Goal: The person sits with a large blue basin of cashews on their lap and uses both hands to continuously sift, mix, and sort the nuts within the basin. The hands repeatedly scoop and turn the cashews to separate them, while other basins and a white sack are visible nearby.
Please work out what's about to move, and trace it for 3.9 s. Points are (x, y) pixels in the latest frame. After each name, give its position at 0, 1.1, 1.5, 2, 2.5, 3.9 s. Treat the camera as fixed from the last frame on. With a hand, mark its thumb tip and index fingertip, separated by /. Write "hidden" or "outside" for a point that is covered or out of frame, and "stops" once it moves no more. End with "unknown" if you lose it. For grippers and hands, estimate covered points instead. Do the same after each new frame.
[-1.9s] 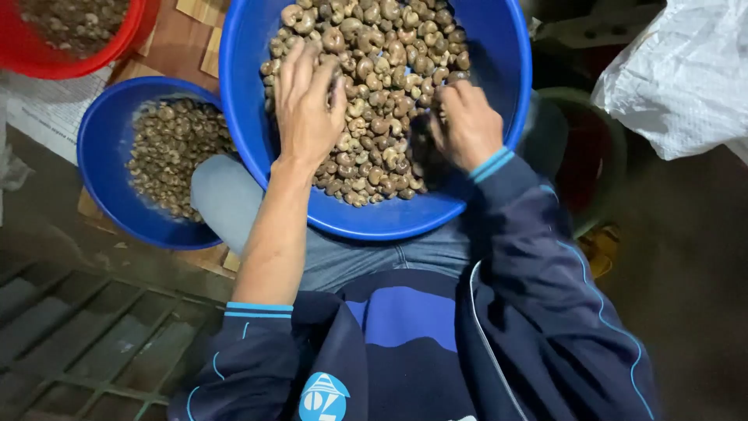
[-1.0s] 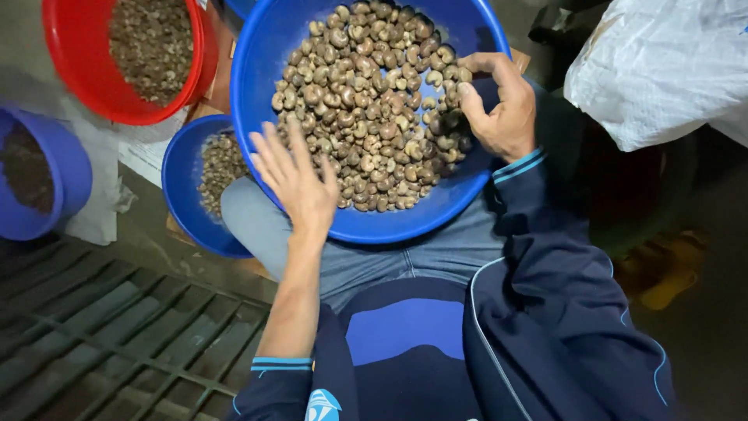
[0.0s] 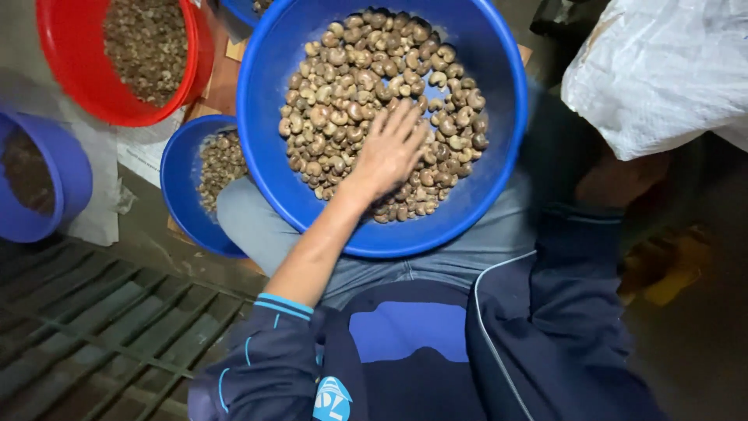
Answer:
pile of raw cashews: (383, 115) (385, 113) (371, 112) (358, 110) (360, 101) (389, 126)
left hand: (423, 148)/(426, 122) (392, 108)/(392, 92) (369, 97)/(372, 86) (367, 98)/(370, 85) (371, 78)/(382, 75) (361, 128)/(360, 110)
right hand: (584, 100)/(614, 99) (465, 124)/(472, 104) (422, 119)/(430, 111) (412, 73)/(421, 58) (413, 22)/(420, 27) (383, 108)/(368, 127)

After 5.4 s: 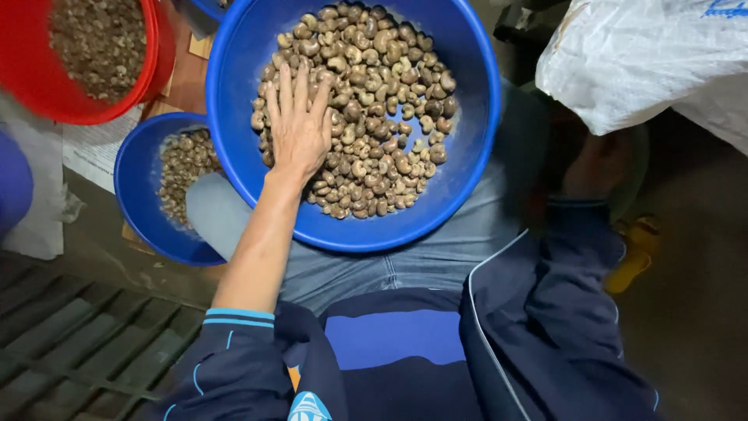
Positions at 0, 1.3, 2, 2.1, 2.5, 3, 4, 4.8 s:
pile of raw cashews: (354, 110) (341, 109) (343, 112) (337, 107) (341, 105) (346, 107) (343, 106) (340, 112)
left hand: (329, 112)/(327, 75) (414, 145)/(417, 132) (387, 130)/(390, 126) (400, 151)/(400, 151) (399, 158)/(406, 144) (333, 118)/(344, 120) (377, 168)/(375, 155) (349, 141)/(353, 140)
right hand: (589, 137)/(598, 122) (461, 58)/(465, 41) (524, 30)/(496, 69) (518, 32)/(492, 54) (445, 72)/(443, 73) (423, 166)/(430, 167) (398, 154)/(412, 154) (382, 193)/(391, 186)

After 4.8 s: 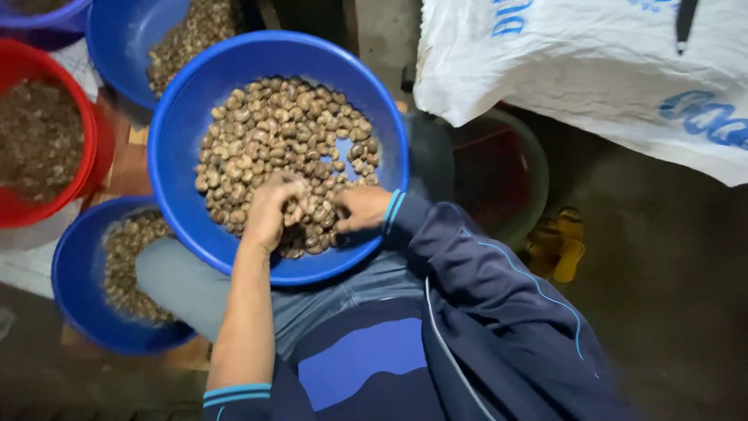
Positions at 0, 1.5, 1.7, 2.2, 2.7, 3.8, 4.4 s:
left hand: (299, 184)/(303, 184) (306, 203)/(304, 197) (307, 199)/(301, 184) (314, 204)/(304, 199) (310, 200)/(302, 194) (317, 195)/(310, 192) (297, 185)/(302, 188)
right hand: (339, 227)/(346, 221) (316, 120)/(314, 101) (316, 122)/(315, 104) (353, 97)/(353, 123) (343, 146)/(346, 135) (342, 158)/(349, 160) (346, 177)/(356, 170)

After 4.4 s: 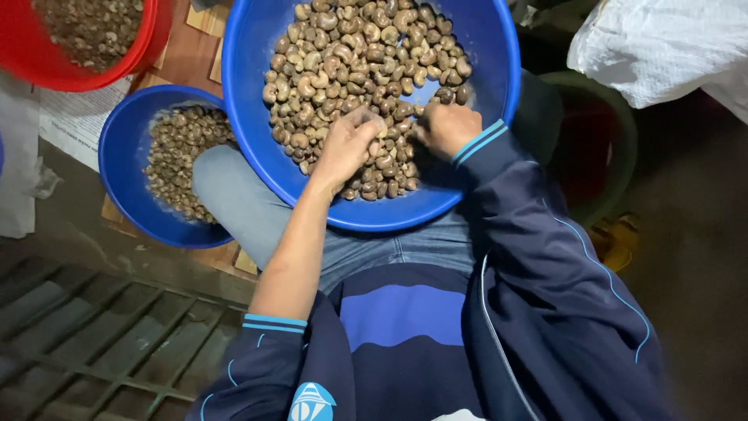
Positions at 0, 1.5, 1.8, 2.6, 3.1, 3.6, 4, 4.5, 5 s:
pile of raw cashews: (367, 94) (402, 81) (394, 86) (373, 92) (377, 91) (386, 93) (398, 80) (411, 74) (386, 94)
handful of cashews: hidden hidden (381, 131) (370, 133) (374, 131) (369, 128) (401, 147) (403, 149) hidden
left hand: (379, 123)/(381, 128) (441, 127)/(433, 116) (386, 114)/(392, 112) (375, 114)/(392, 117) (373, 108)/(384, 109) (366, 102)/(375, 102) (412, 123)/(411, 118) (439, 140)/(442, 117) (401, 150)/(407, 136)
right hand: (423, 128)/(435, 123) (499, 65)/(482, 67) (450, 96)/(457, 111) (454, 117)/(457, 119) (453, 118)/(454, 117) (394, 143)/(396, 150) (413, 107)/(379, 112) (423, 104)/(396, 111) (612, 134)/(653, 104)

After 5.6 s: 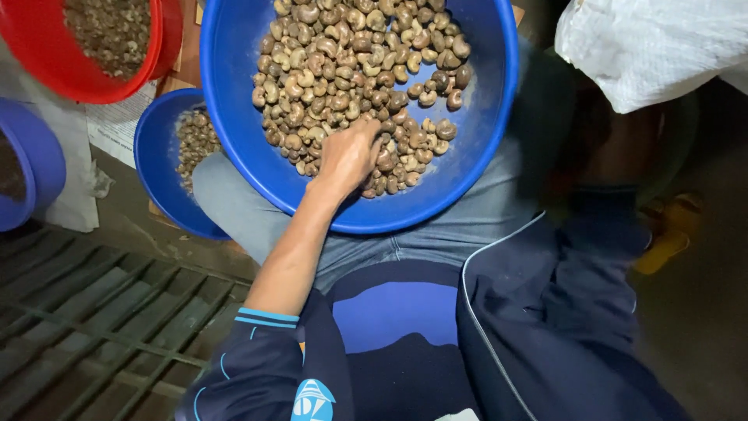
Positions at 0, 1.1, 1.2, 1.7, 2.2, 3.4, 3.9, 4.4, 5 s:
pile of raw cashews: (360, 87) (345, 90) (346, 90) (347, 88) (344, 92) (331, 91) (321, 93) (340, 88) (344, 87)
left hand: (378, 142)/(375, 135) (357, 109)/(361, 118) (369, 120)/(366, 128) (384, 148)/(377, 139) (375, 132)/(369, 134) (409, 104)/(403, 102) (334, 88)/(344, 88) (338, 110)/(341, 103) (361, 128)/(361, 118)
right hand: (632, 99)/(651, 83) (424, 130)/(421, 115) (424, 126)/(420, 112) (422, 121)/(422, 114) (398, 118)/(398, 96) (438, 69)/(424, 63) (402, 84)/(400, 78) (388, 105)/(405, 97) (388, 73)/(392, 83)

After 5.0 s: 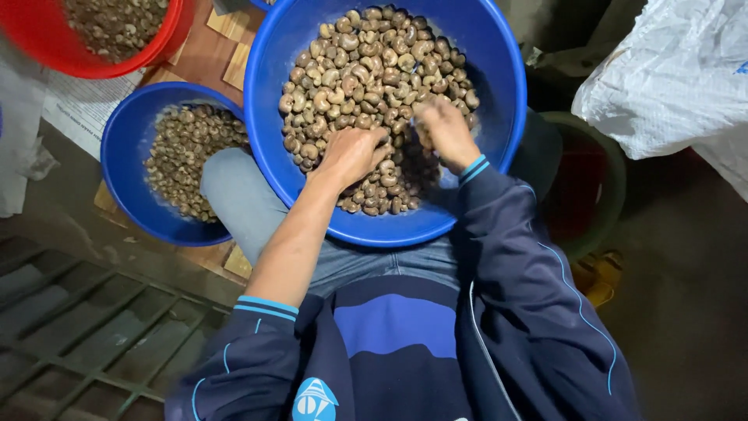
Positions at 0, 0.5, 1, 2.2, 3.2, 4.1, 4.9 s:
left hand: (382, 149)/(382, 141) (378, 146)/(376, 146) (388, 121)/(386, 111) (385, 160)/(385, 158) (378, 126)/(375, 128) (343, 119)/(343, 120) (353, 163)/(351, 133)
right hand: (425, 107)/(424, 116) (401, 131)/(412, 122) (416, 105)/(419, 104) (410, 140)/(419, 137) (396, 158)/(401, 145) (371, 147)/(368, 133) (528, 77)/(502, 86)

